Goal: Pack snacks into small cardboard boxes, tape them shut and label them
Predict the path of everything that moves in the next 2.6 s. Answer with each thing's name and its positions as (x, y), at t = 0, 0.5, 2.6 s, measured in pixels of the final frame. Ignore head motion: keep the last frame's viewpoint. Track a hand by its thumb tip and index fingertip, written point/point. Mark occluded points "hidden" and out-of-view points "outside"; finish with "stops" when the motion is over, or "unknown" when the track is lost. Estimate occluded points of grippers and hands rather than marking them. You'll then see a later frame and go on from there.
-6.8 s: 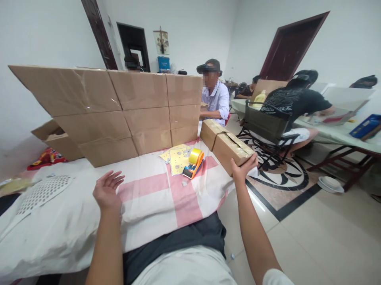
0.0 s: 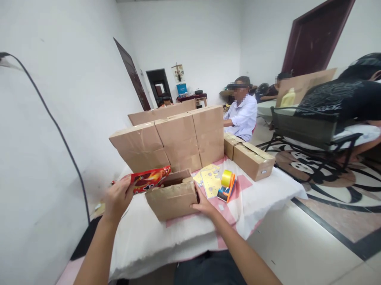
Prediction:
small cardboard box with taped flaps: (173, 198) (170, 201) (171, 207)
red snack packet: (149, 180) (173, 184) (173, 202)
left hand: (136, 184)/(132, 183) (165, 187)/(163, 186) unknown
right hand: (190, 208)/(193, 182) (190, 211)/(195, 183) (189, 221)/(191, 187)

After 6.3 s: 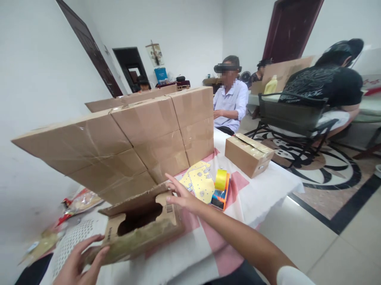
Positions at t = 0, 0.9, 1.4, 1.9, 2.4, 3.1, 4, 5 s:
small cardboard box with taped flaps: (142, 226) (148, 222) (145, 222) (143, 224) (142, 222) (141, 220) (143, 216) (144, 216)
small label sticker: hidden hidden hidden hidden hidden (187, 189) (186, 190) (175, 209)
right hand: (165, 203)/(164, 178) (205, 199)/(201, 199) (203, 173)/(201, 173) (203, 182)/(206, 183) (206, 185)/(207, 183) (193, 189)/(194, 189) (189, 191)/(186, 194) (179, 206)/(173, 203)

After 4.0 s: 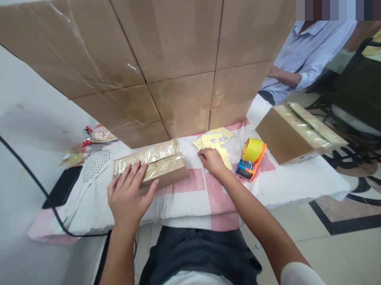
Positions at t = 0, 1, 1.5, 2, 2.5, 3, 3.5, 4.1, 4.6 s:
small label sticker: (199, 154) (185, 169) (183, 167) (183, 170) (182, 167) stops
left hand: (154, 179)/(147, 163) (146, 181)/(145, 164) (146, 180)/(146, 164) (146, 182)/(146, 165) (146, 179)/(145, 164) stops
right hand: (202, 156)/(198, 157) (189, 167)/(184, 162) (185, 167)/(185, 162) (183, 169)/(178, 166) (181, 166)/(179, 166) (180, 167)/(180, 169) (180, 165)/(179, 165) stops

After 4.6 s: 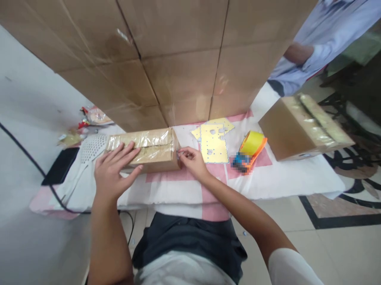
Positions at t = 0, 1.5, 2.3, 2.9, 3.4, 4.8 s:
small cardboard box with taped flaps: (144, 151) (377, 215) (318, 157) (297, 124) (287, 105) (274, 103)
small closed cardboard box: (301, 127) (297, 129) (278, 105) (276, 88) hidden hidden
small label sticker: (178, 154) hidden hidden hidden (284, 125) hidden
left hand: (141, 163)/(140, 149) (165, 176)/(168, 167) (165, 178)/(168, 170) (166, 178)/(169, 170) (166, 177)/(170, 169) (167, 180)/(171, 172)
right hand: (178, 154)/(177, 152) (338, 224)/outside (294, 167)/(375, 173) (279, 136)/(340, 133) (296, 122)/(329, 107) (283, 110)/(295, 97)

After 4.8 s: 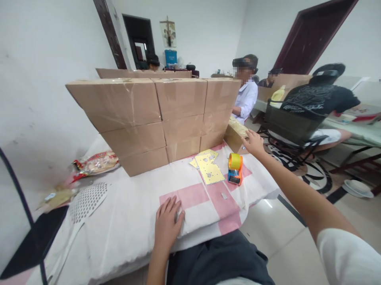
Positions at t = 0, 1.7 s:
left hand: (181, 211)/(181, 203) (62, 147)/(62, 140)
right hand: (242, 138)/(244, 131) (202, 217)/(194, 203)

